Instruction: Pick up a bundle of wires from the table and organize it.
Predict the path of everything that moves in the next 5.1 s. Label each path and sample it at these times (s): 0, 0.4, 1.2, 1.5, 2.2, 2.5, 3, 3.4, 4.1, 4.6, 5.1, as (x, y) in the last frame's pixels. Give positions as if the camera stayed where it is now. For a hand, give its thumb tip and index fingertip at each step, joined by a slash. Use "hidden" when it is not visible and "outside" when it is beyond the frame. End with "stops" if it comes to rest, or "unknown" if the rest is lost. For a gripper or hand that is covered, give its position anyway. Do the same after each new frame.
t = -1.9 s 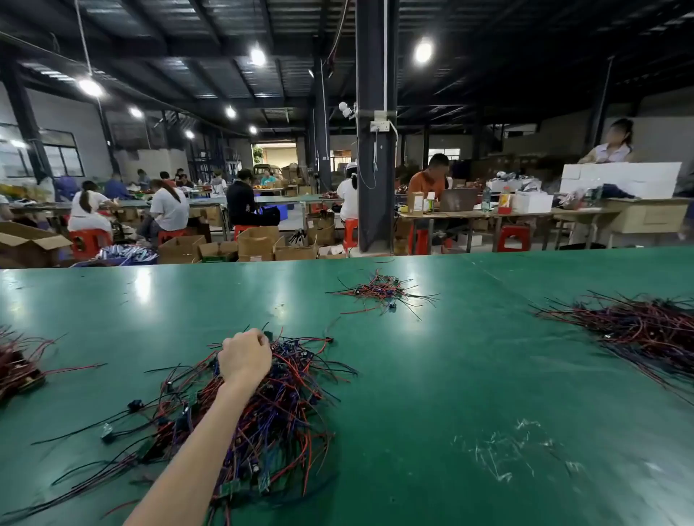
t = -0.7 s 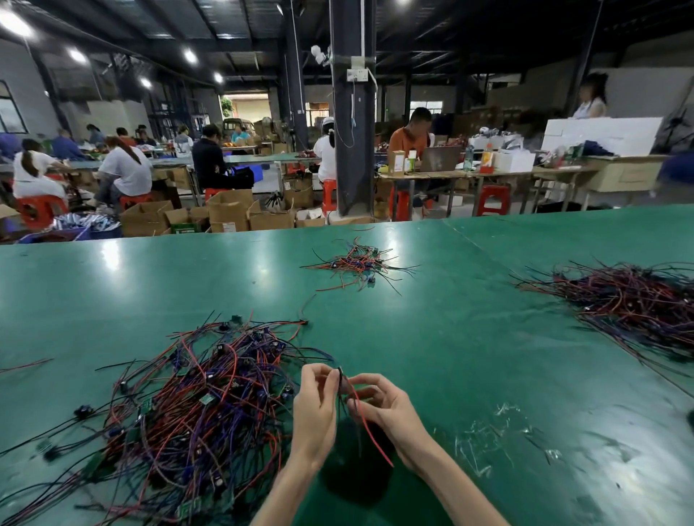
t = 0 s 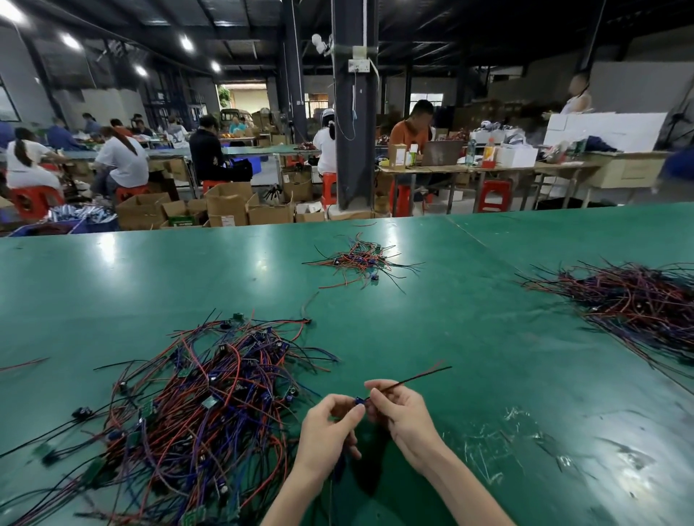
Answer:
red, black and blue wire bundle with small circuit board: (361, 402) (361, 409) (355, 417) (354, 424) (352, 401) (340, 394) (341, 398) (343, 400) (333, 393) stops
left hand: (361, 408)/(356, 411) (362, 417)/(357, 417) (354, 415)/(357, 423) (356, 420)/(360, 431) (358, 411)/(361, 397) (348, 403)/(347, 394) (355, 409)/(347, 390) (358, 408)/(349, 386) (344, 402)/(339, 393) stops
right hand: (368, 396)/(364, 390) (368, 396)/(368, 386) (359, 383)/(360, 391) (381, 367)/(379, 373) (381, 365)/(379, 373) (345, 413)/(349, 421) (351, 423)/(346, 425) (354, 428)/(347, 430) (344, 425)/(344, 432) (350, 444)/(350, 469) (356, 478)/(350, 500)

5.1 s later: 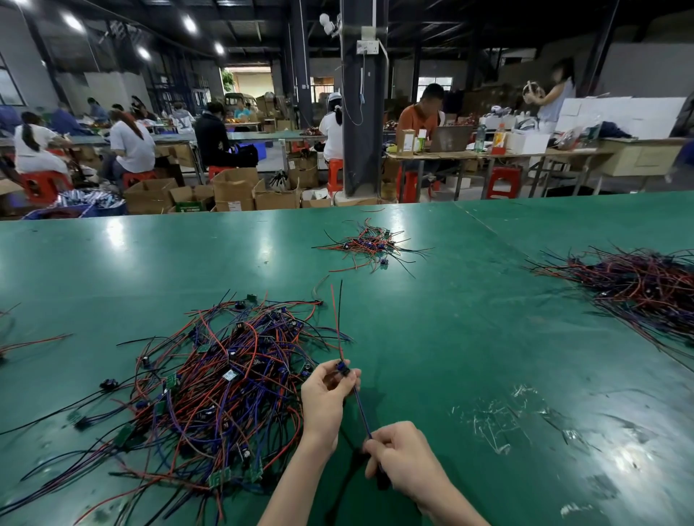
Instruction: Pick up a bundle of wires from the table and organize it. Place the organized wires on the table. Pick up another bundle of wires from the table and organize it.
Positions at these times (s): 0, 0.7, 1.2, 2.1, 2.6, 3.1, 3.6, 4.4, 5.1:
red, black and blue wire bundle with small circuit board: (343, 369) (346, 370) (347, 368) (353, 374) (364, 375) (418, 366) (462, 345) (467, 345) (467, 345)
left hand: (354, 378)/(349, 367) (356, 380)/(353, 369) (356, 379)/(353, 369) (364, 389)/(360, 374) (372, 393)/(364, 379) (402, 418)/(378, 374) (347, 375)/(353, 352) (244, 321)/(247, 316) (257, 252)/(258, 254)
right hand: (370, 446)/(364, 465) (379, 470)/(358, 464) (355, 397)/(358, 414) (382, 464)/(373, 473) (364, 384)/(376, 397) (423, 360)/(429, 367) (469, 348)/(472, 350) (420, 365)/(420, 370) (416, 365)/(416, 371)

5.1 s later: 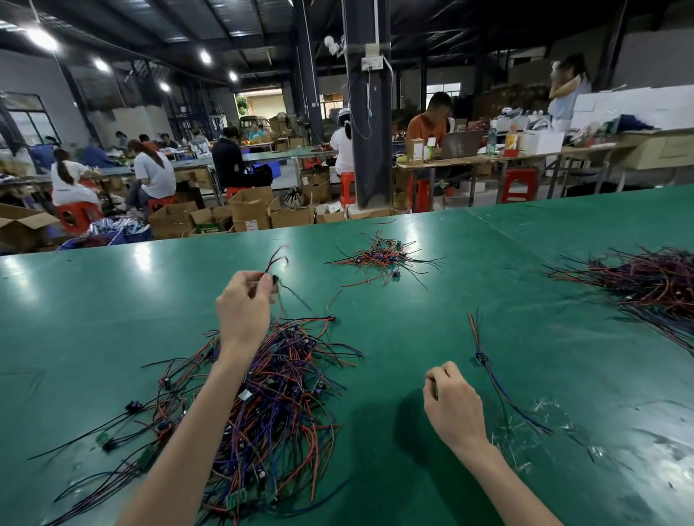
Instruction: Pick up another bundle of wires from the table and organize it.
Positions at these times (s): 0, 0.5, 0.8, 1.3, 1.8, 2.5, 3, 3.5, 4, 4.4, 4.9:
red, black and blue wire bundle with small circuit board: (273, 281) (361, 368) (376, 381) (381, 398) (375, 413) (379, 428) (378, 435) (381, 441) (378, 447) (380, 454) (383, 457)
left hand: (265, 275)/(267, 276) (353, 365)/(362, 366) (367, 379)/(371, 380) (377, 389)/(378, 392) (375, 394)/(380, 392) (376, 401)/(371, 404) (380, 400)/(383, 406) (375, 396)/(375, 407) (352, 381)/(353, 389) (333, 366)/(339, 387) (322, 365)/(334, 375)
right hand: (429, 380)/(430, 386) (419, 376)/(411, 374) (398, 377)/(388, 365) (377, 410)/(369, 406) (374, 431)/(369, 424) (370, 424)/(365, 426) (368, 418)/(388, 433) (368, 426)/(377, 442) (366, 435)/(380, 445) (365, 440)/(381, 452) (367, 444)/(382, 457)

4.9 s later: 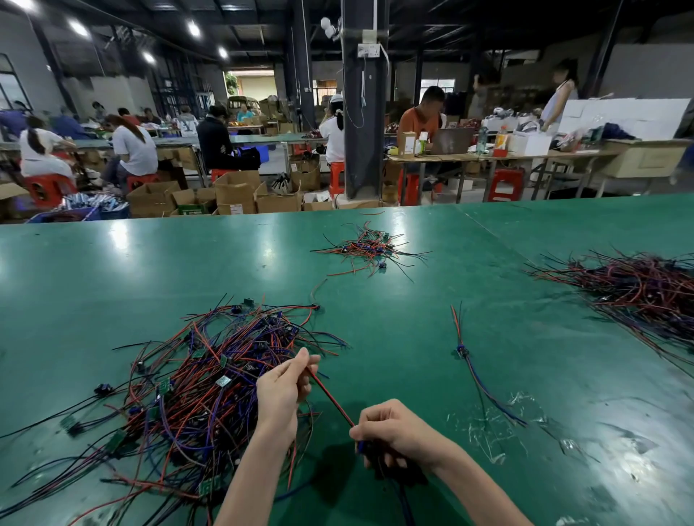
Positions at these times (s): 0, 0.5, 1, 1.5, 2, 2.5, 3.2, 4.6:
red, black and blue wire bundle with small circuit board: (363, 446) (357, 442) (358, 428) (356, 460) (375, 399) (386, 385) (371, 380) (360, 383)
left hand: (305, 353)/(317, 363) (302, 350)/(318, 356) (354, 378)/(361, 384) (319, 363)/(327, 370) (353, 368)/(364, 380) (390, 403)/(397, 410) (384, 400)/(385, 400) (368, 395)/(376, 403)
right hand: (348, 433)/(363, 445) (342, 429)/(353, 442) (348, 413)/(358, 428) (338, 446)/(352, 453) (365, 384)/(366, 401) (383, 369)/(373, 378) (374, 374)/(366, 388) (367, 414)/(372, 435)

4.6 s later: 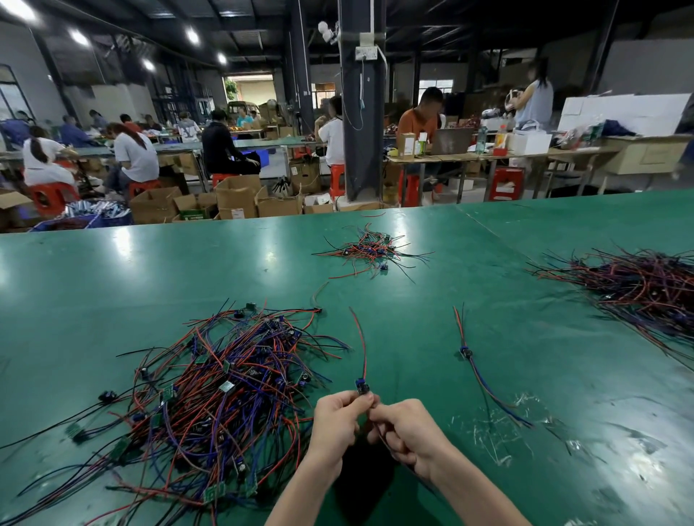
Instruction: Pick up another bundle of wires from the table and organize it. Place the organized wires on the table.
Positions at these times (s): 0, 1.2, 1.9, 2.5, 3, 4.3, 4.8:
red, black and blue wire bundle with small circuit board: (362, 386) (350, 372) (318, 367) (300, 364) (312, 365) (475, 284) (490, 361)
left hand: (371, 398)/(378, 406) (358, 380)/(367, 385) (329, 375)/(335, 378) (311, 368)/(318, 369) (322, 371)/(329, 373) (367, 400)/(376, 395) (368, 402)/(379, 397)
right hand: (369, 417)/(375, 438) (344, 415)/(382, 438) (346, 433)/(351, 444) (350, 432)/(346, 441) (357, 445)/(361, 461) (473, 313)/(481, 322) (490, 370)/(514, 378)

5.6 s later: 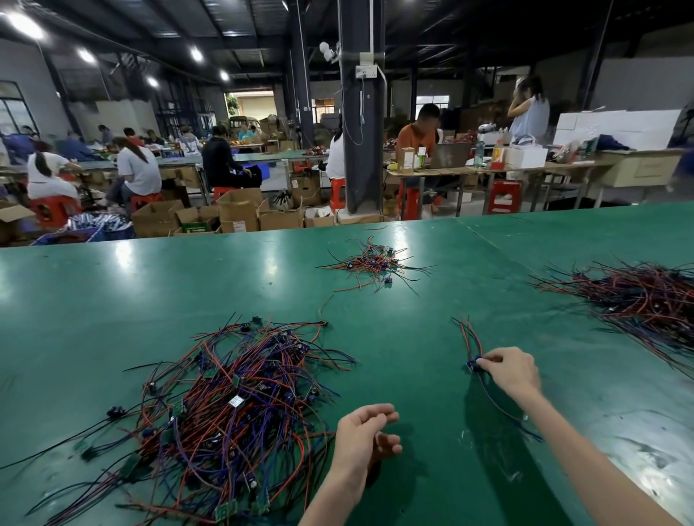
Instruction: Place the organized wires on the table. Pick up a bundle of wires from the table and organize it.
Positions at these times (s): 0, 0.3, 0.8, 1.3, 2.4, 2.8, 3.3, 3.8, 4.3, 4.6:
red, black and blue wire bundle with small circuit board: hidden hidden hidden (265, 316) (396, 417) (393, 437) (383, 451) (380, 459) (380, 463) (381, 467)
left hand: (384, 420)/(394, 416) (381, 414)/(392, 411) (266, 356)/(272, 345) (268, 320)/(262, 317) (394, 420)/(393, 417) (380, 405)/(381, 414) (378, 411)/(384, 424) (325, 384)/(335, 394) (313, 380)/(321, 388) (303, 377)/(318, 384)
right hand: (480, 357)/(483, 360) (464, 361)/(477, 361) (460, 363)/(460, 351) (406, 403)/(398, 398) (386, 395)/(387, 412) (378, 412)/(380, 425) (369, 429)/(376, 441) (361, 441)/(368, 449) (361, 444)/(370, 453) (361, 448)/(372, 457)

